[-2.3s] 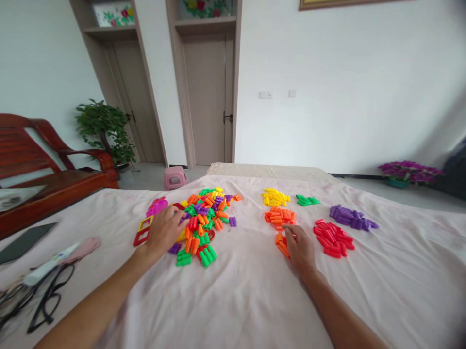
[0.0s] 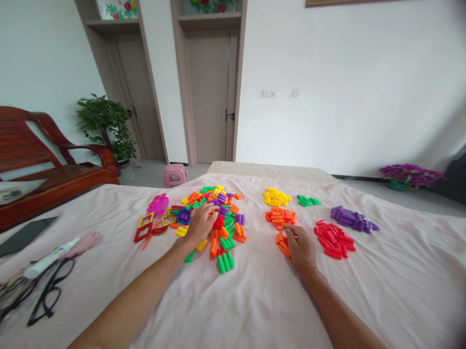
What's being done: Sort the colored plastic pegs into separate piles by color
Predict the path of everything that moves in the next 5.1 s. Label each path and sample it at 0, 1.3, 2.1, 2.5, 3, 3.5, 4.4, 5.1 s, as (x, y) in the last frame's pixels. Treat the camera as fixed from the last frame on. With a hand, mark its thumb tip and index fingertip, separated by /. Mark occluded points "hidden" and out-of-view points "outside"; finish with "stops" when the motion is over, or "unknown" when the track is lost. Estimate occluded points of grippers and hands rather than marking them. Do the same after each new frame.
blue square magnetic tile: hidden (150, 219) (163, 220) stops
green triple peg block: (226, 262) (226, 262) (226, 262) (226, 262) (226, 262) (226, 262) (226, 262) (249, 247)
left hand: (216, 213)/(219, 208) (177, 214)/(180, 208) (198, 258)/(192, 227) (230, 259)/(218, 223) (203, 212)/(202, 210) (167, 206)/(155, 206) (201, 212)/(204, 211) (197, 215)/(198, 211)
right hand: (288, 228)/(283, 228) (288, 228)/(283, 228) (288, 229)/(283, 228) (260, 247)/(252, 241) (253, 250)/(246, 246) (253, 248)/(247, 249) (254, 255)/(247, 252) (250, 256)/(244, 251)

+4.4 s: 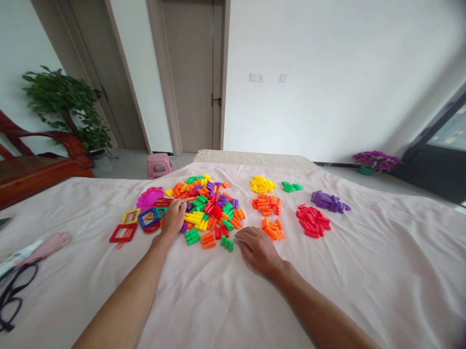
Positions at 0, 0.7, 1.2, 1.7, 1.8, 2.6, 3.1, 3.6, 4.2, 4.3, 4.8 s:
green triple peg block: (227, 243) (231, 239) (297, 186) (296, 185) (294, 186) (294, 186) (294, 186) (294, 186) hidden hidden hidden
green peg block: (228, 225) (228, 225) (228, 225) (228, 225) (228, 225) (228, 223) (252, 209) (224, 204) (291, 185) (299, 186) (289, 185)
orange triple peg block: hidden hidden hidden hidden hidden hidden (240, 211) (212, 210) (201, 204) stops
left hand: (186, 203)/(190, 202) (182, 206)/(183, 203) (184, 206)/(186, 203) (183, 203)/(183, 201) (181, 202)/(181, 198) (197, 210)/(199, 198) (197, 209)/(198, 198) (210, 216)/(210, 203) (201, 206)/(201, 201) stops
right hand: (241, 242)/(233, 240) (236, 243)/(230, 239) (299, 188)/(298, 188) (303, 192)/(300, 190) (302, 193)/(300, 191) (229, 229)/(230, 224) (253, 205)/(251, 207) (226, 202)/(223, 203) (293, 182)/(293, 182) (301, 184)/(301, 184) (293, 182)/(293, 178)

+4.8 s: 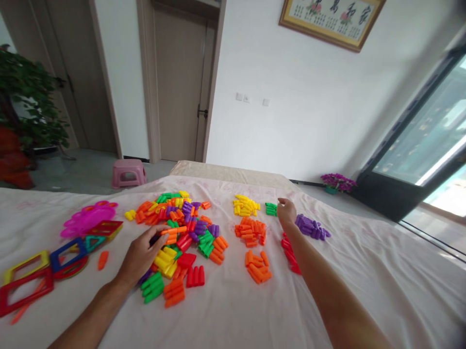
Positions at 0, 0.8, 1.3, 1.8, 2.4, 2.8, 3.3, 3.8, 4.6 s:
orange triple peg block: (173, 234) (169, 238) (169, 242) (169, 242) (169, 242) (169, 242) (167, 241) (246, 261) (251, 261)
orange double peg block: hidden (199, 225) (258, 223) (261, 226) (259, 229) hidden hidden hidden hidden
left hand: (166, 235)/(167, 230) (167, 235)/(167, 232) (148, 228)/(156, 226) (150, 229)/(155, 228) (149, 229)/(153, 228) (152, 229)/(156, 228) stops
right hand: (277, 205)/(275, 200) (203, 223)/(201, 224) (260, 220)/(260, 222) (265, 227)/(264, 228) (261, 248)/(258, 249) (192, 251)/(184, 245) (169, 246)/(172, 243) (249, 251)/(246, 254) (244, 268)/(237, 260)

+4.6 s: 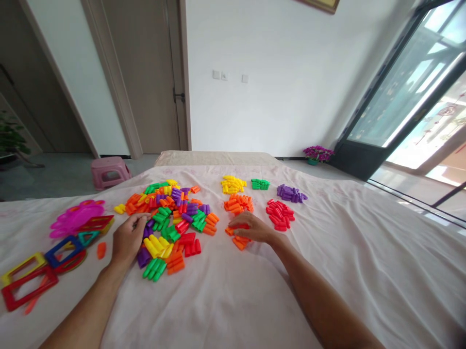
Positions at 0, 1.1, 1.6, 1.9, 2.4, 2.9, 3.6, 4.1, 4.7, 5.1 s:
orange triple peg block: (239, 226) (236, 211) (236, 214) stops
bunch of orange pegs: (241, 239) (241, 239) (241, 239) (241, 239) (241, 239) (241, 239) (240, 233) (247, 237) stops
right hand: (234, 233)/(228, 228) (235, 214)/(235, 203) (246, 220)/(250, 227) (235, 220)/(236, 222) unknown

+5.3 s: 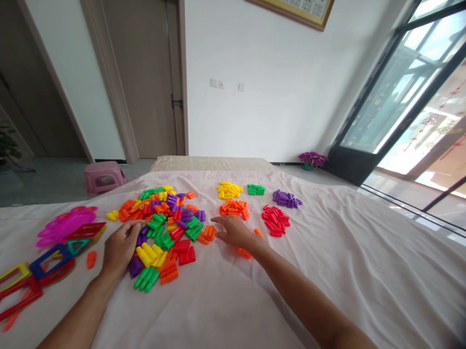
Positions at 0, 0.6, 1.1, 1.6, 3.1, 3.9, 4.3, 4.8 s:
orange double peg block: (205, 238) (205, 238) (206, 237) (239, 204) (243, 207) (243, 207) hidden hidden
green peg block: (194, 226) (194, 226) (194, 226) (194, 226) (251, 190) stops
right hand: (219, 233)/(211, 221) (221, 243)/(216, 237) (207, 240)/(204, 233) (240, 207)/(237, 199) (257, 194)/(254, 191) (255, 192)/(252, 187) (202, 228)/(199, 223) (199, 235)/(200, 226)

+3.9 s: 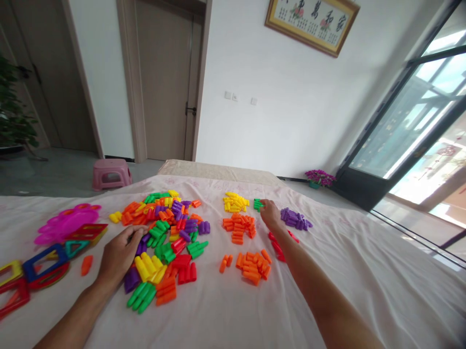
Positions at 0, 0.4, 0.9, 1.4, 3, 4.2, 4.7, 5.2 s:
green peg block: (197, 249) (197, 249) (198, 243) (204, 237) (262, 208) hidden hidden hidden
green peg block: hidden hidden hidden hidden (194, 232) hidden (265, 206) (265, 206)
left hand: (144, 230)/(147, 229) (143, 230)/(147, 229) (142, 230)/(147, 229) (142, 229)/(148, 229) (162, 232)/(161, 227) (141, 230)/(143, 228) stops
right hand: (263, 208)/(260, 202) (207, 243)/(204, 237) (202, 251)/(204, 240) (210, 237)/(210, 239) (190, 238)/(186, 237) unknown

